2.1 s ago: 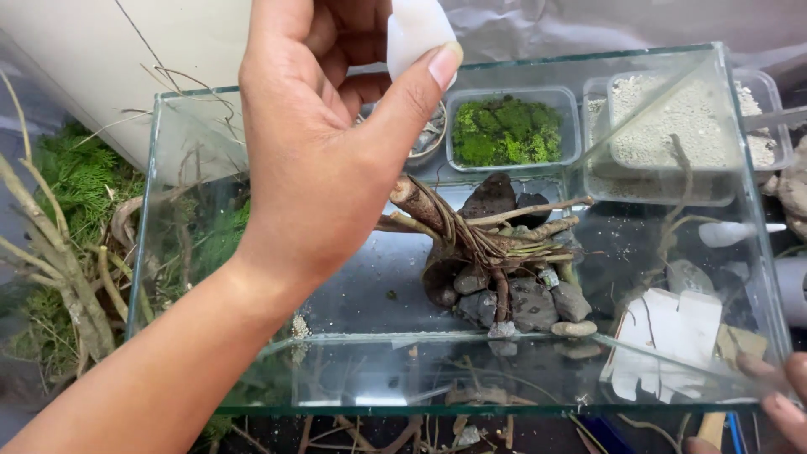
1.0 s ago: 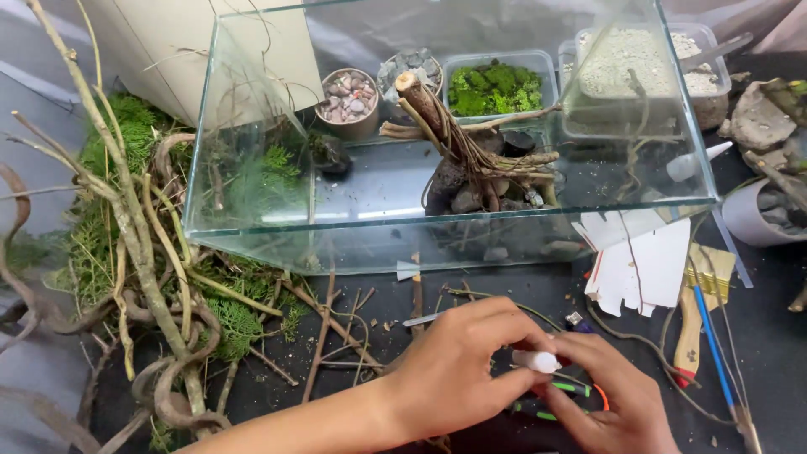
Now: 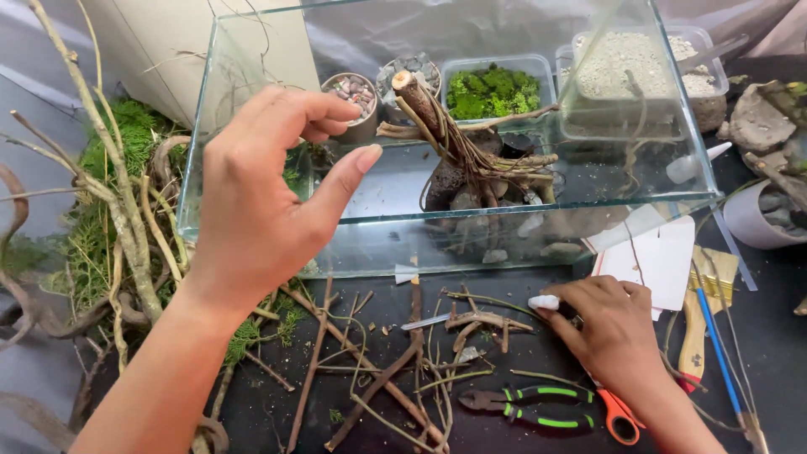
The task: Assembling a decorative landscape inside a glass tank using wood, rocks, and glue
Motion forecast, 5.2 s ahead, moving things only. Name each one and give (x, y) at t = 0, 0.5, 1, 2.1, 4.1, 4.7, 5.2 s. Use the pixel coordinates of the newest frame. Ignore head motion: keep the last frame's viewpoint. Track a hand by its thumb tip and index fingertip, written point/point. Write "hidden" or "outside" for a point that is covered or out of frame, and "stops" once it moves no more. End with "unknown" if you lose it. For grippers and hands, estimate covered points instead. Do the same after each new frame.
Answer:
thin dark brown twig: (634, 252) (634, 252) (634, 252) (634, 252) (643, 110) (516, 112) (527, 142)
left hand: (374, 152)/(357, 122) (369, 156)/(350, 121) (379, 336)/(379, 325) (413, 371)/(415, 360) (603, 173)/(613, 109) (485, 106)/(468, 124) (488, 118)/(504, 126)
right hand: (546, 313)/(548, 296) (541, 314)/(549, 277) (570, 346)/(579, 324) (591, 362)/(596, 355) (789, 134)/(751, 112) (561, 129)/(541, 106) (568, 129)/(563, 145)

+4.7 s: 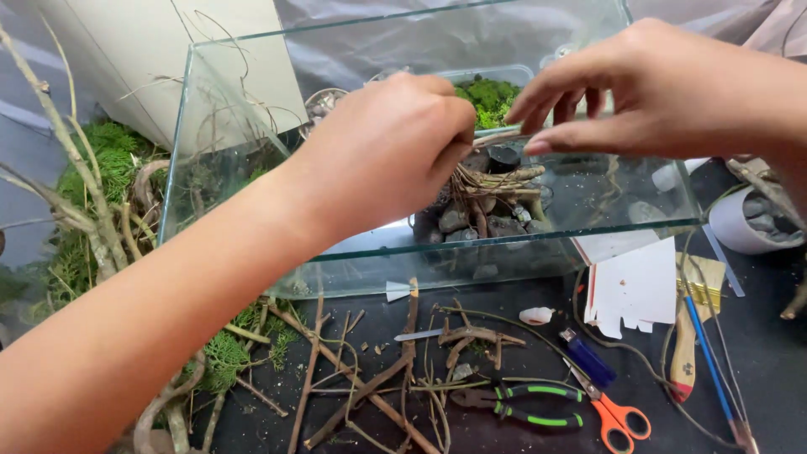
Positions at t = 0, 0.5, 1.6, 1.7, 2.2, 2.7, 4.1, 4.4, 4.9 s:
thin dark brown twig: (494, 136) (508, 152) hidden hidden hidden hidden hidden hidden hidden
left hand: (461, 135)/(446, 152) (467, 140)/(484, 148) (467, 155)/(490, 152) (465, 156)/(488, 155) (467, 167)/(475, 176) (474, 170)/(476, 180) (483, 178)/(483, 185) (479, 181)/(480, 184) (473, 176)/(482, 184)
right hand: (540, 154)/(520, 129) (549, 148)/(544, 164) (528, 155)/(548, 155) (511, 156)/(547, 155) (528, 133)/(511, 133) (528, 119)/(507, 115) (527, 116)/(503, 112) stops

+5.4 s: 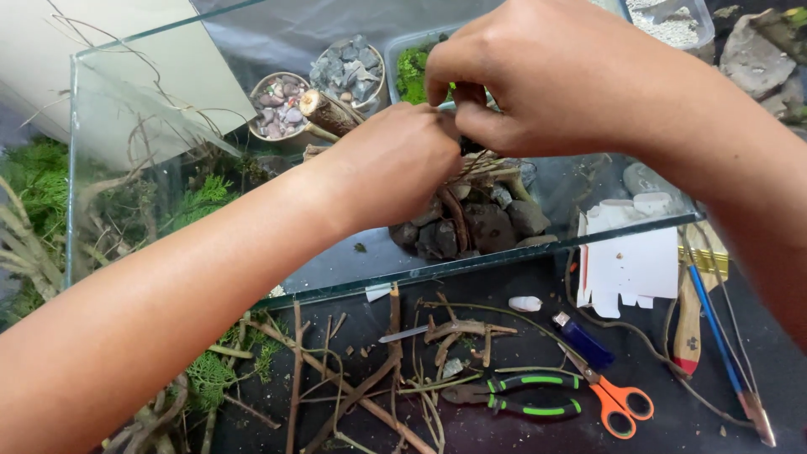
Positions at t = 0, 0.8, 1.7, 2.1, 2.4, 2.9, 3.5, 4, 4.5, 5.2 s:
left hand: (423, 173)/(431, 178) (422, 171)/(430, 177) (409, 163)/(425, 176) (417, 158)/(433, 170) (413, 158)/(427, 165) (423, 156)/(452, 160) (417, 158)/(424, 168) (419, 165)/(430, 168) (413, 159)/(422, 172) (410, 140)/(442, 147)
right hand: (473, 106)/(445, 100) (491, 104)/(469, 112) (497, 159)/(493, 168) (500, 159)/(497, 158) (496, 157)/(476, 169) (499, 147)/(496, 163) (492, 151)/(491, 160) (496, 152)/(502, 159) (492, 154)/(501, 161) (503, 149)/(459, 152)

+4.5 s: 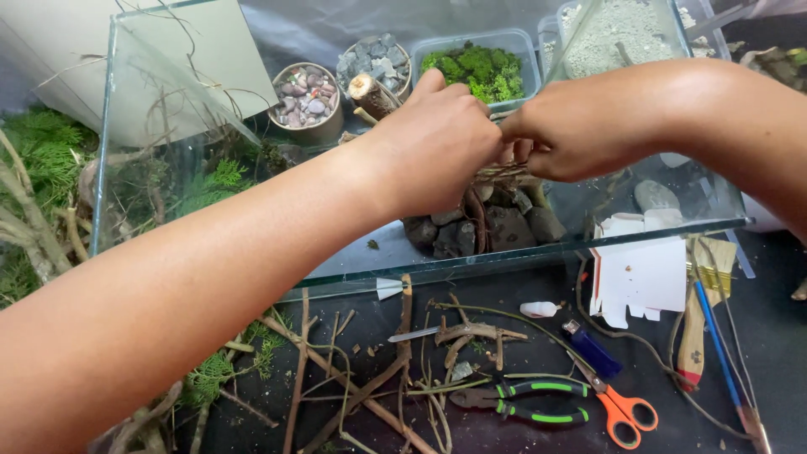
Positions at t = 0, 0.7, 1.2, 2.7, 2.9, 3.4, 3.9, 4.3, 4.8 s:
left hand: (449, 158)/(457, 172) (450, 139)/(480, 148) (455, 147)/(501, 140) (424, 138)/(432, 152) (441, 149)/(453, 141) (461, 142)/(484, 162) (478, 153)/(469, 176) stops
right hand: (533, 158)/(540, 166) (547, 154)/(497, 155) (544, 147)/(532, 162) (527, 150)/(522, 155) (531, 140)/(547, 144) (542, 144)/(558, 148) (539, 145)/(547, 157) (560, 144)/(565, 159) (566, 150)/(559, 180)

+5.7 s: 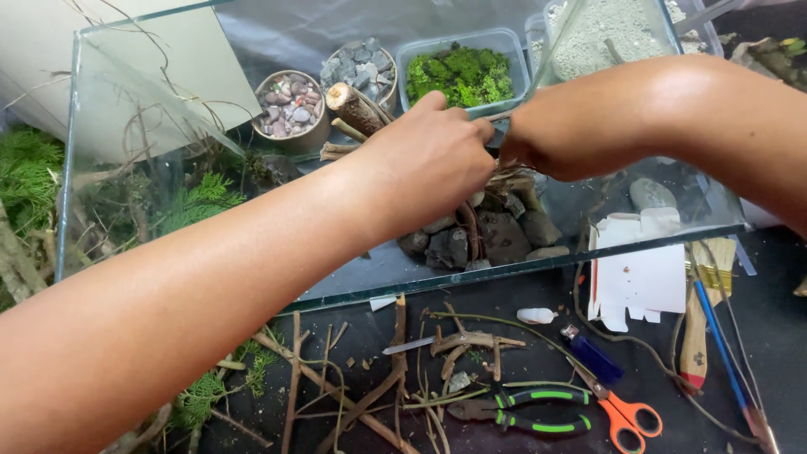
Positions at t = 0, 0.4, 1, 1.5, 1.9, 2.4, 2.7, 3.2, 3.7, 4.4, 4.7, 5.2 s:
thin dark brown twig: hidden hidden hidden (506, 156) (506, 159) (506, 159) (504, 163) (499, 169) (495, 177) hidden hidden hidden
left hand: (463, 168)/(457, 185) (464, 168)/(460, 178) (464, 171)/(460, 181) (465, 174)/(459, 182) (463, 170)/(456, 183) (464, 172)/(457, 183) (465, 173)/(458, 182) (465, 174)/(459, 182) (452, 143)/(450, 147) (453, 169)/(455, 179) (465, 181)/(455, 185) (467, 184)/(455, 186)
right hand: (544, 150)/(549, 172) (537, 154)/(543, 174) (541, 151)/(559, 160) (558, 132)/(531, 154) (555, 137)/(541, 158) (553, 140)/(542, 160) (541, 151)/(522, 183) (526, 161)/(551, 174) (537, 163)/(533, 186) (534, 163)/(547, 170) (538, 165)/(546, 176) (530, 158)/(537, 179)

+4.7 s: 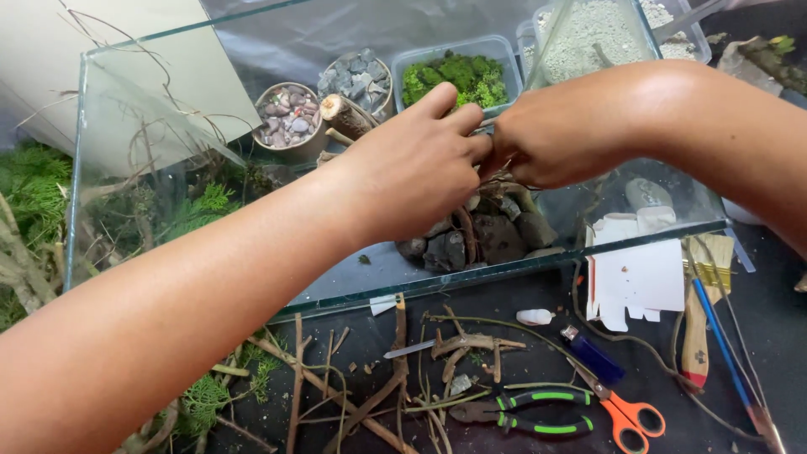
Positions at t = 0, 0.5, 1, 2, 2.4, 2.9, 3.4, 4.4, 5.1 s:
small white glue bottle: (535, 317) (535, 317) (535, 317) (535, 317) (535, 317) (535, 317) (535, 317) (609, 89) (512, 155)
thin dark brown twig: hidden hidden hidden (495, 177) (494, 172) (504, 161) (504, 164) (494, 167) (493, 165)
right hand: (526, 168)/(536, 179) (519, 162)/(527, 181) (526, 165)/(532, 181) (522, 175)/(520, 193) (517, 165)/(542, 180) (549, 98)/(529, 97) (604, 324)/(606, 275) (616, 127)/(601, 86) (560, 126)/(570, 138)

